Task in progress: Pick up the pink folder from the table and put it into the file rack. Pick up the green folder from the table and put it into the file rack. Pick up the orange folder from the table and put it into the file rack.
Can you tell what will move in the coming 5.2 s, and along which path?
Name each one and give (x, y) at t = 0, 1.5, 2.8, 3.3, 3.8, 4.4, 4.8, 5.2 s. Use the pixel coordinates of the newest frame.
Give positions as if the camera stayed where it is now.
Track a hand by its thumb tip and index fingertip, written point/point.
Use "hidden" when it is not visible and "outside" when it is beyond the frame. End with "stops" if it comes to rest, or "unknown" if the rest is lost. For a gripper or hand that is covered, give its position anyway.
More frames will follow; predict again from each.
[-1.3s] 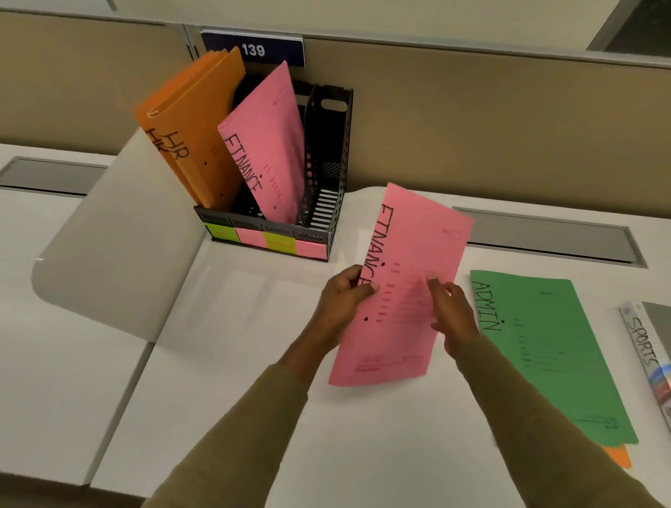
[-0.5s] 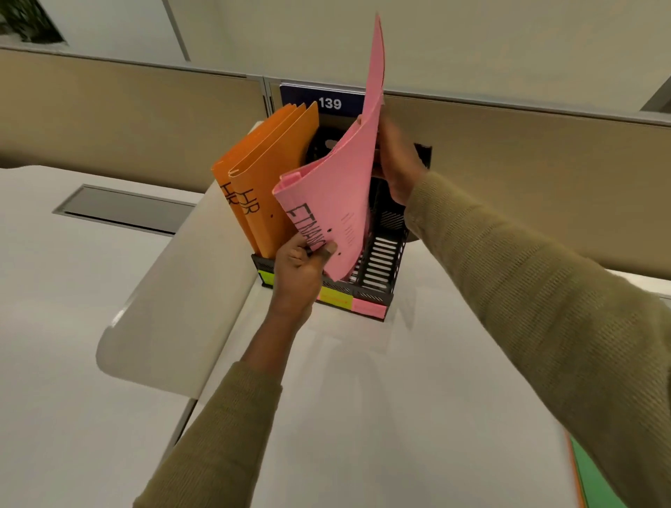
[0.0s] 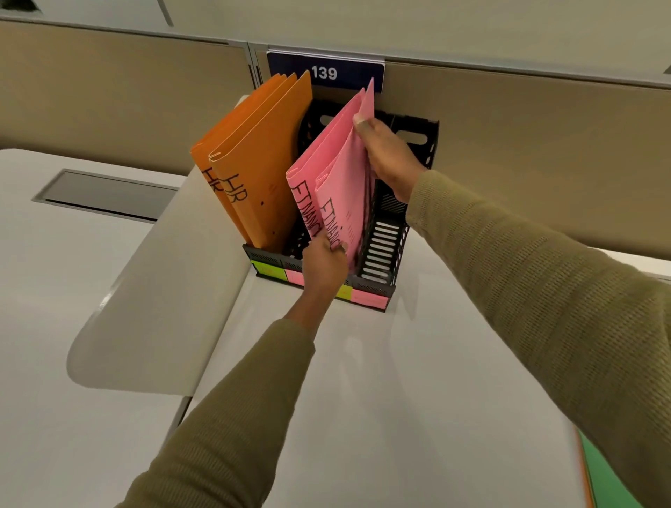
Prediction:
green ADMIN folder: (605, 480) (605, 480) (533, 401) (496, 297) (429, 141) (413, 184) (415, 190) (383, 181)
left hand: (342, 246)/(340, 236) (524, 451)/(501, 430) (483, 458)/(492, 437) (411, 396)/(433, 368) (379, 272)/(386, 238) (382, 260)/(386, 245) (385, 263)/(367, 245) (435, 384)/(416, 366)
right hand: (354, 117)/(356, 126) (602, 491)/(620, 463) (543, 425)/(555, 408) (545, 246)/(493, 257) (445, 66)/(410, 94) (435, 85)/(445, 92) (450, 139)/(463, 139) (513, 350)/(526, 335)

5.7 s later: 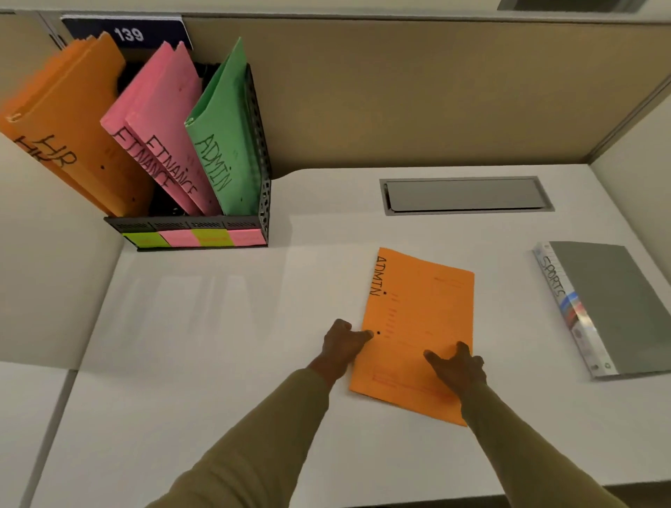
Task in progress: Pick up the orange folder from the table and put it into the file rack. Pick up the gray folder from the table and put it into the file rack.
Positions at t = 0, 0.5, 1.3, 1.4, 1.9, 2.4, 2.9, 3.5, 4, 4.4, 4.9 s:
orange ADMIN folder: (417, 333) (390, 266) (217, 96) (217, 98) (233, 97) (224, 103) (229, 125) (232, 135) stops
left hand: (374, 331)/(353, 328) (361, 288)/(367, 273) (211, 172)/(204, 156) (217, 171)/(210, 159) (236, 160)/(234, 150) (225, 196)/(235, 185) (226, 203)/(232, 205) (229, 237)/(225, 231) (275, 300)/(268, 288) (379, 322)/(367, 306) (479, 331)/(464, 308)
right hand: (426, 352)/(462, 348) (406, 264)/(410, 279) (208, 10)/(206, 41) (204, 8)/(204, 40) (210, 15)/(207, 40) outside (168, 72)/(193, 58) (209, 151)/(230, 136) (272, 289)/(293, 268) (385, 327)/(397, 300) (535, 317)/(554, 300)

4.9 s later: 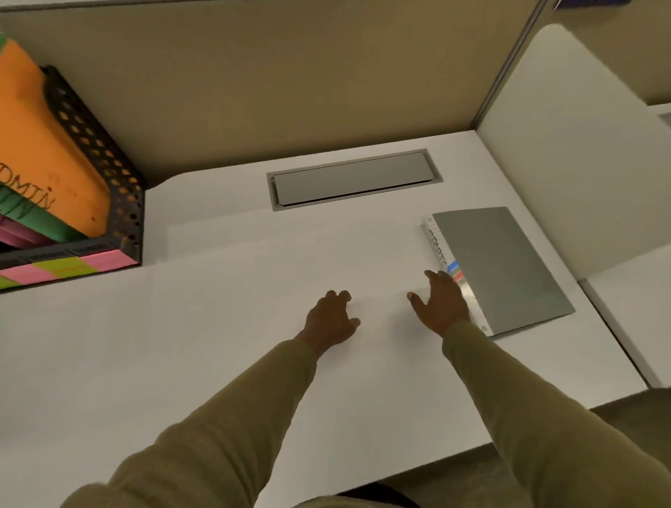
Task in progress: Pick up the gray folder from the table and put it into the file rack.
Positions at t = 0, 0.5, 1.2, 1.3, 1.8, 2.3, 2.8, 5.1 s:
gray SPORTS folder: (495, 270) (477, 272) (361, 312) (355, 313) (355, 297) (297, 258) (187, 262) outside
left hand: (358, 319)/(347, 297) (358, 320)/(346, 302) (315, 319)/(297, 319) (312, 320)/(296, 325) (334, 300)/(324, 301) (259, 294)/(245, 266) (54, 323)/(44, 284) outside
right hand: (413, 295)/(432, 273) (420, 300)/(449, 271) (336, 326)/(351, 294) (352, 319)/(376, 290) (368, 307)/(397, 299) (292, 227)/(299, 242) (129, 220)/(156, 244) unknown

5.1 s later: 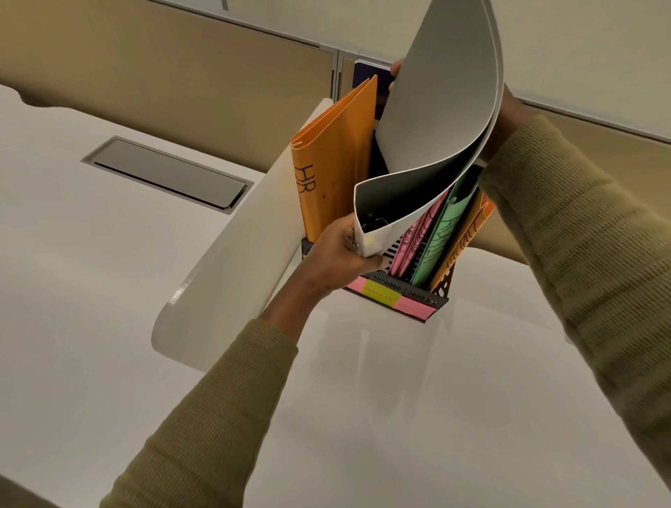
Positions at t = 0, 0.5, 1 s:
gray SPORTS folder: (435, 141) (436, 145) (400, 168)
left hand: (391, 262)/(382, 230) (394, 259)/(396, 217) (382, 256)/(377, 220)

